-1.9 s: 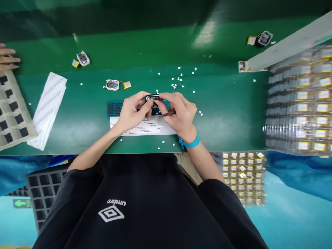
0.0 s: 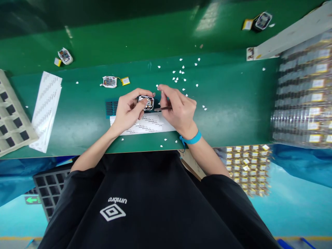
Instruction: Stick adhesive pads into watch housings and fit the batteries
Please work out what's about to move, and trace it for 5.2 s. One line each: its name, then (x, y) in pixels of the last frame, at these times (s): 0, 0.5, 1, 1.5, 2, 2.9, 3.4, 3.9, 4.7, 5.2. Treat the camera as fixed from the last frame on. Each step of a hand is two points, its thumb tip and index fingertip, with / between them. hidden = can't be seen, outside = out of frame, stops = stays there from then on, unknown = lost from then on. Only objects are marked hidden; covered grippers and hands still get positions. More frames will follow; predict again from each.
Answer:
black watch housing with yellow battery: (146, 103) (145, 101) (146, 103) (147, 105) (150, 106) (151, 115) (152, 119) (154, 121) (161, 114) (162, 114)
metal tweezers: (163, 109) (163, 111) (156, 115) (165, 105) (168, 101) (214, 112) (185, 129) (186, 127) (191, 114) (190, 115)
left hand: (151, 96)/(153, 99) (148, 95)/(144, 95) (152, 99)/(145, 99) (153, 103)/(148, 101) (153, 101)/(149, 102) (157, 117)/(153, 118) (157, 121)/(156, 122) (157, 123)/(156, 124) (166, 124)/(171, 108) (165, 125)/(172, 108)
right hand: (165, 95)/(155, 87) (159, 97)/(153, 96) (159, 102)/(147, 97) (151, 101)/(146, 100) (155, 96)/(158, 109) (216, 94)/(187, 109) (179, 123)/(174, 126) (180, 125)/(174, 126) (191, 108)/(174, 112) (188, 108)/(172, 113)

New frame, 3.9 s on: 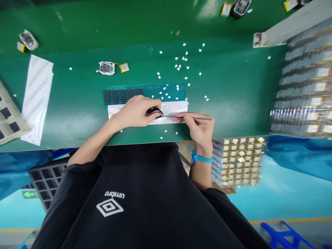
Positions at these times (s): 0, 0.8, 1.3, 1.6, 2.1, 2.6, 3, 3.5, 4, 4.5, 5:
black watch housing with yellow battery: (154, 112) (163, 103) (164, 102) (163, 102) (161, 102) (139, 97) (133, 100) (142, 106) (145, 109) (121, 71) (111, 67)
metal tweezers: (188, 118) (196, 101) (195, 102) (194, 102) (187, 103) (173, 96) (171, 100) (172, 102) (185, 93) (168, 76) (145, 91)
left hand: (157, 114)/(157, 115) (168, 113)/(173, 96) (167, 114)/(174, 96) (167, 113)/(173, 95) (165, 102)/(170, 95) (137, 89)/(134, 92) (136, 97)/(139, 98) (145, 105)/(149, 103) (148, 110)/(151, 109) (124, 70)/(123, 70) (122, 74)/(116, 74)
right hand: (182, 115)/(175, 116) (196, 94)/(177, 100) (193, 93)/(175, 101) (192, 95)/(175, 99) (185, 97)/(169, 102) (164, 95)/(156, 99) (165, 101)/(157, 106) (164, 103)/(157, 102) (174, 95)/(166, 88) (158, 77)/(146, 63) (147, 93)/(133, 91)

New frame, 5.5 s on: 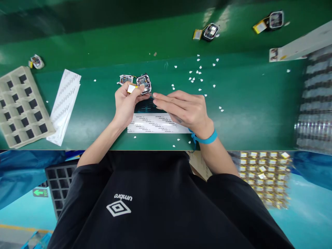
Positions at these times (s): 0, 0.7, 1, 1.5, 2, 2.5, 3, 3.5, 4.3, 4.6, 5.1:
black watch housing with yellow battery: (144, 84) (144, 82) (143, 81) (123, 39) (85, 49) stops
black watch housing with yellow battery: (211, 32) (211, 32) (211, 32) (211, 32) (225, 13) (222, 47) (176, 94) (164, 95) (163, 97) stops
metal tweezers: (166, 107) (167, 106) (166, 105) hidden hidden hidden (167, 101) (162, 110) (167, 105) (174, 92) (168, 103)
left hand: (145, 85)/(137, 91) (146, 83)/(139, 85) (148, 86)/(137, 85) (114, 35)/(109, 31) (195, 25)/(198, 23) (178, 48)/(165, 54) (161, 94)/(159, 89) (158, 96)/(158, 91) (159, 95)/(159, 91) (158, 94)/(158, 91) (159, 94)/(155, 92)
right hand: (163, 104)/(150, 102) (163, 103)/(151, 98) (163, 102)/(153, 97) (160, 98)/(149, 92) (165, 89)/(165, 91) (166, 89)/(165, 93) (164, 93)/(160, 93) (165, 97)/(157, 98) (169, 94)/(158, 93) (178, 83)/(169, 75) (173, 90)/(161, 93)

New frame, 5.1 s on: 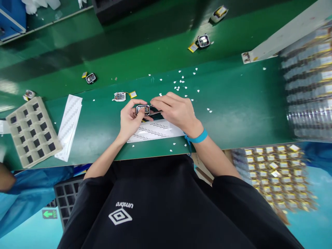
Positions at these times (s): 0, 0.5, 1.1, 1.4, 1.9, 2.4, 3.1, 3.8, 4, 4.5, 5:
black watch housing with yellow battery: (143, 110) (145, 113) (145, 113) (147, 114) (147, 115) (151, 118) (164, 131) (167, 134) (166, 134) (160, 121) (160, 122)
metal tweezers: (158, 112) (154, 119) (156, 119) (157, 119) (164, 111) (167, 103) (198, 127) (201, 130) (198, 131) (195, 120) (185, 119)
left hand: (148, 107)/(146, 105) (148, 110)/(143, 107) (149, 109)/(143, 108) (151, 109)/(146, 109) (150, 110)/(145, 113) (155, 114)/(155, 110) (166, 132)/(169, 129) (169, 135)/(171, 134) (169, 135)/(170, 134) (164, 124)/(166, 115) (165, 129)/(168, 114)
right hand: (161, 101)/(152, 105) (158, 106)/(145, 105) (154, 107)/(146, 107) (158, 107)/(150, 110) (152, 106)/(147, 109) (156, 101)/(156, 111) (193, 123)/(186, 121) (200, 124)/(189, 131) (196, 126)/(186, 133) (193, 116)/(183, 120) (180, 114)/(173, 119)

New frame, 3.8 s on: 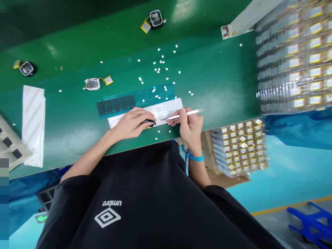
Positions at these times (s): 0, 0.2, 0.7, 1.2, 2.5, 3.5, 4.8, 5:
black watch housing with yellow battery: (148, 122) (147, 123) (138, 108) (140, 109) (123, 96) (128, 107) (105, 89) (106, 89)
metal tweezers: (183, 115) (180, 116) (175, 105) (165, 104) (181, 92) (145, 104) (135, 110) (136, 110)
left hand: (152, 123)/(155, 122) (152, 123)/(153, 122) (145, 113)/(147, 102) (146, 118)/(148, 101) (125, 98)/(130, 85) (126, 107)/(134, 105) (107, 89)/(104, 92) (107, 89)/(104, 94)
right hand: (181, 109)/(172, 117) (177, 111)/(169, 120) (172, 100)/(164, 106) (159, 99)/(153, 106) (175, 88)/(162, 90) (142, 94)/(134, 96) (128, 106)/(113, 108) (129, 106)/(115, 108)

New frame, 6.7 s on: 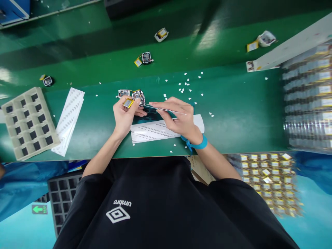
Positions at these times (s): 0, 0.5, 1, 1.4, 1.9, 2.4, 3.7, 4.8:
black watch housing with yellow battery: (138, 98) (139, 100) (139, 101) (139, 103) (138, 103) (141, 101) (96, 69) (91, 68)
black watch housing with yellow battery: (146, 58) (146, 58) (146, 58) (146, 58) (146, 58) (146, 58) (146, 58) (152, 111)
metal tweezers: (166, 109) (160, 108) (163, 114) (166, 121) (162, 124) (165, 117) (170, 120) (171, 104)
right hand: (159, 109)/(151, 104) (153, 106)/(146, 105) (162, 109)/(147, 112) (162, 117)/(149, 113) (158, 120)/(145, 116) (159, 116)/(149, 110) (162, 115)/(155, 112) (163, 105)/(157, 101)

